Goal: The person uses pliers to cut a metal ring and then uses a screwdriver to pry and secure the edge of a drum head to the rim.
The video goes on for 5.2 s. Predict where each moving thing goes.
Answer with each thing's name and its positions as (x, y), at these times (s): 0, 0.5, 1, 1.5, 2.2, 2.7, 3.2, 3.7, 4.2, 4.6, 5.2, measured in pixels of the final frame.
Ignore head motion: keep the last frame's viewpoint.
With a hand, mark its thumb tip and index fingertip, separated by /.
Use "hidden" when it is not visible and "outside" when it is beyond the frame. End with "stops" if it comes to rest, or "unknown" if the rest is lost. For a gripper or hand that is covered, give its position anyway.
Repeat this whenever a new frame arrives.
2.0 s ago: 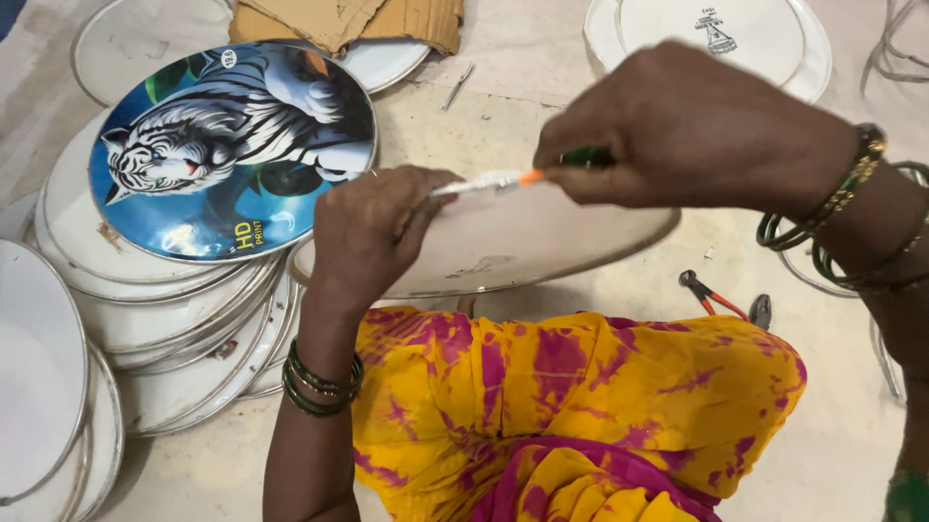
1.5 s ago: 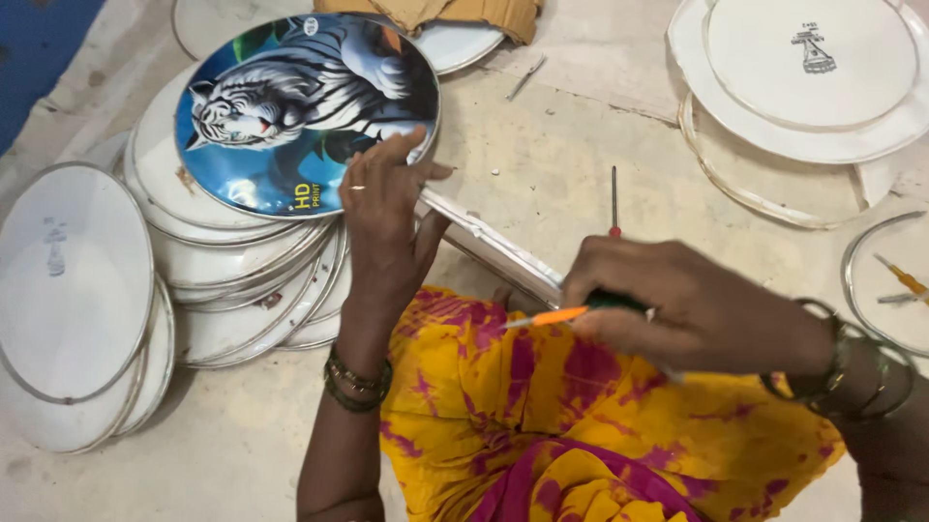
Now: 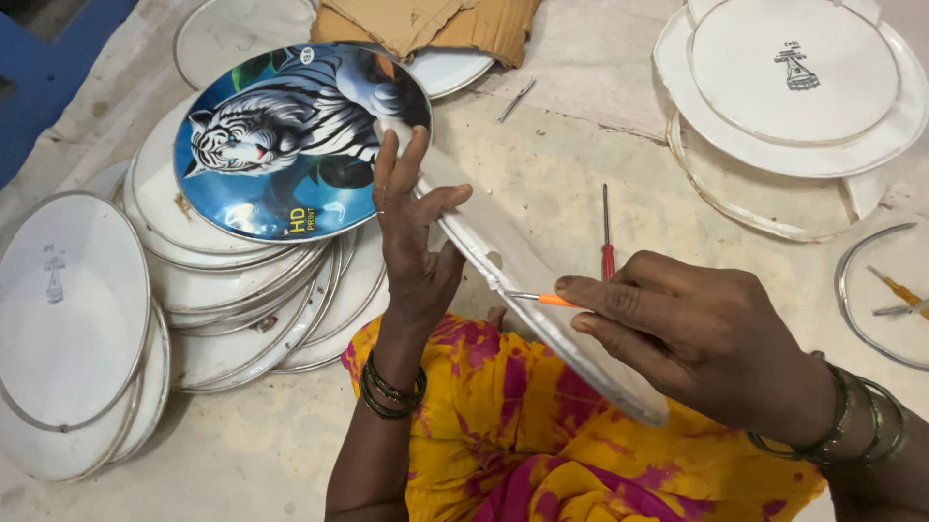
white drum head with metal rim: (520, 283) (514, 286) (513, 287) (517, 243) (520, 224) (520, 217) (534, 203) (531, 199) (535, 196) (522, 186) (520, 187)
orange and green screwdriver: (566, 302) (563, 293) (566, 294) (581, 236) (585, 210) (584, 201) (598, 162) (604, 146) (613, 71) (587, 124) (582, 125)
left hand: (484, 225)/(466, 193) (485, 234)/(461, 208) (471, 244)/(481, 221) (477, 223)/(480, 202) (489, 197)/(485, 176) (496, 189)/(488, 171) (520, 163)/(502, 149) (506, 138)/(486, 143) (517, 138)/(493, 136) (494, 118)/(476, 126) (504, 121)/(483, 127)
right hand: (587, 333)/(560, 286) (586, 320)/(566, 283) (589, 316)/(567, 286) (603, 262)/(587, 230) (612, 243)/(593, 204) (611, 227)/(597, 191) (628, 188)/(617, 157) (611, 160)/(615, 139) (607, 99)/(603, 61) (606, 148)/(597, 118) (611, 152)/(594, 117)

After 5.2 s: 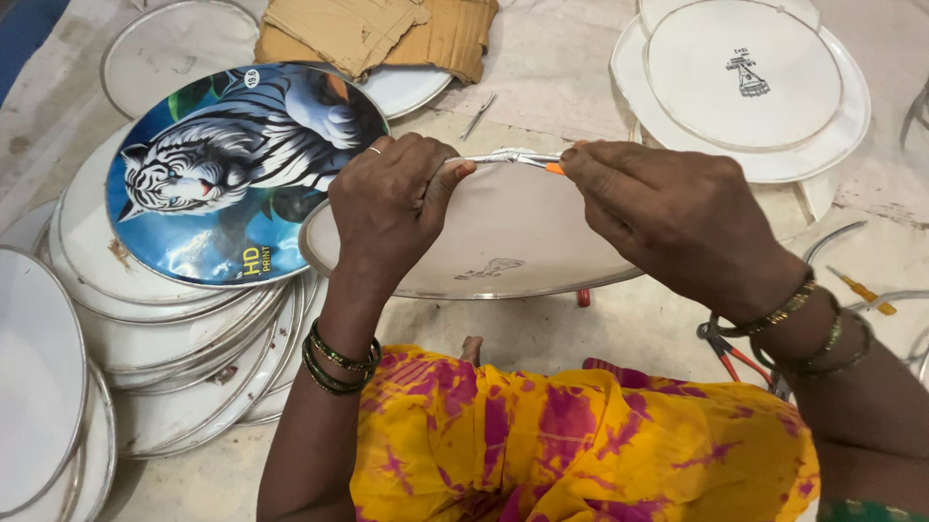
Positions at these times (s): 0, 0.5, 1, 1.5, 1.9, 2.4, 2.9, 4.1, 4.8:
white drum head with metal rim: (493, 232) (488, 218) (478, 208) (480, 222) (479, 223) (468, 222) (467, 219) (504, 275) (504, 277)
orange and green screwdriver: (556, 168) (536, 139) (528, 121) (542, 142) (525, 131) (513, 120) (506, 112) (566, 212) (642, 120)
left hand: (473, 162)/(450, 166) (466, 129)/(434, 151) (453, 118)/(417, 146) (451, 122)/(416, 147) (455, 124)/(417, 149) (445, 123)/(418, 146) (443, 124)/(415, 147) (485, 222)/(419, 230) (472, 234)/(414, 225)
right hand: (587, 195)/(569, 160) (550, 169)/(547, 128) (540, 133)/(524, 125) (551, 160)/(548, 131) (539, 157)/(534, 122) (522, 131)/(510, 118) (520, 134)/(512, 114) (575, 229)/(564, 209) (662, 130)/(637, 140)

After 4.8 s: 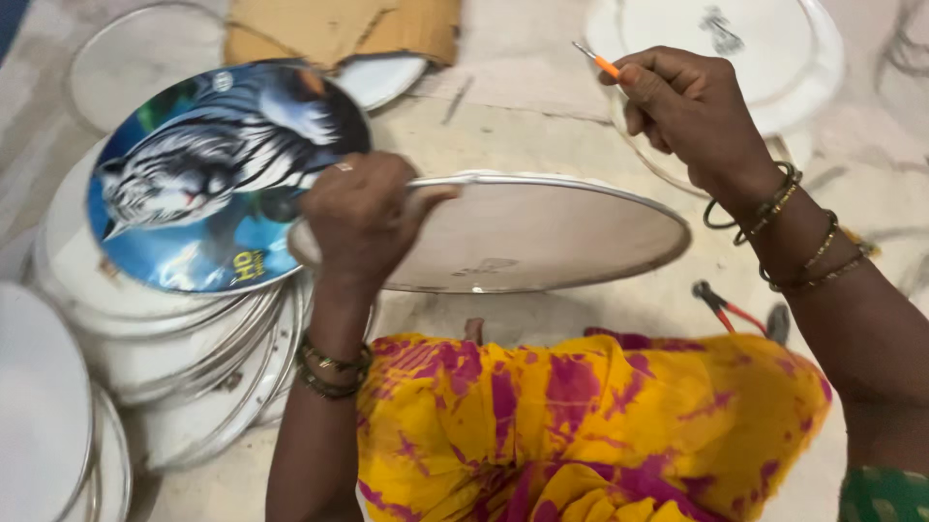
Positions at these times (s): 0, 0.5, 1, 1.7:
white drum head with metal rim: (491, 233) (420, 220) (418, 116) (516, 109)
pliers with red handles: (778, 325) (778, 325) (790, 336) (870, 310)
left hand: (456, 195)/(400, 190) (292, 190)/(291, 191) (233, 214)/(216, 188) (311, 206)/(321, 179)
right hand: (631, 77)/(609, 91) (751, 334)/(747, 342) (740, 354)/(759, 356) (864, 282)/(867, 270)

